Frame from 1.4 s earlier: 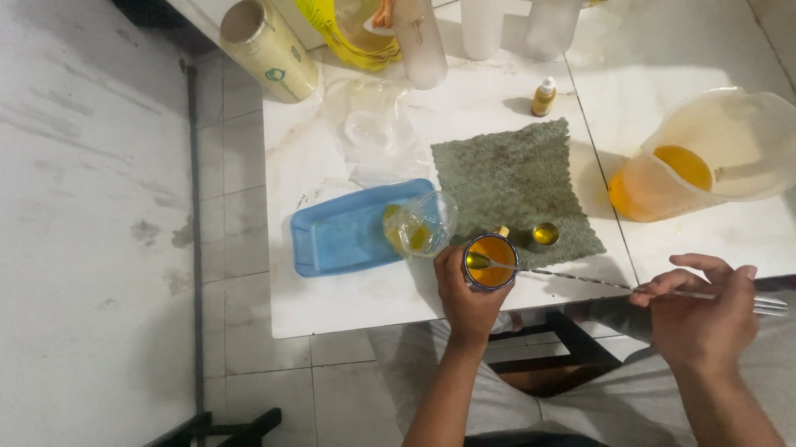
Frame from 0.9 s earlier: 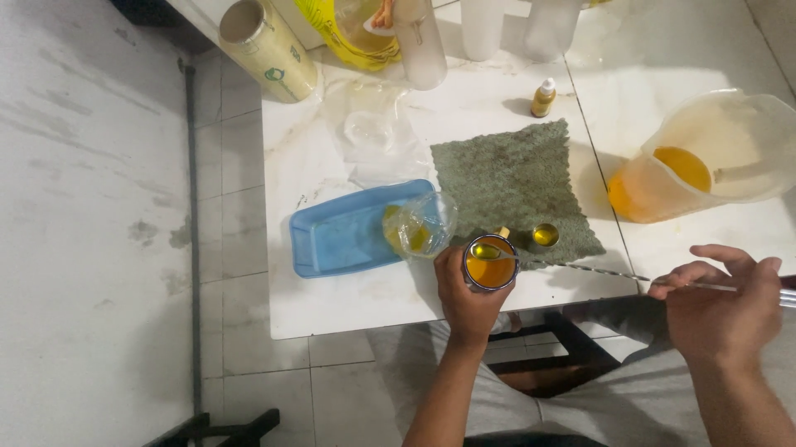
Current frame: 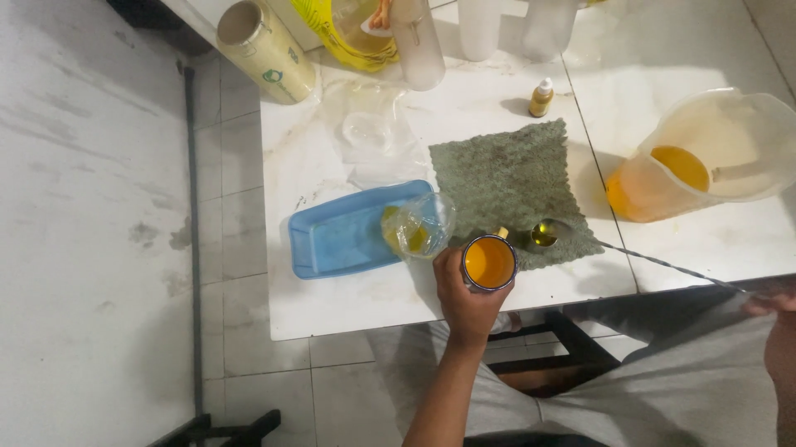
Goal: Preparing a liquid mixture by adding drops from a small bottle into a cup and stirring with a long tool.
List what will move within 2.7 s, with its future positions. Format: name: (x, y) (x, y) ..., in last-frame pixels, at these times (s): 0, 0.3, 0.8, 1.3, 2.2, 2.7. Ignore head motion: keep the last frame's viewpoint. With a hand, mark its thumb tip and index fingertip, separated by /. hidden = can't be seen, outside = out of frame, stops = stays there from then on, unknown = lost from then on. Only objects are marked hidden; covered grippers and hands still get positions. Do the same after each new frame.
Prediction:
long twisted metal bar spoon: (682, 271) (677, 275) (621, 304) (612, 296) (668, 267) (677, 267)
right hand: outside/(771, 300) (784, 306)/(756, 317) (778, 334)/(685, 295) (730, 268)/(654, 273) (783, 292)/(780, 255) (791, 317)/(769, 300)

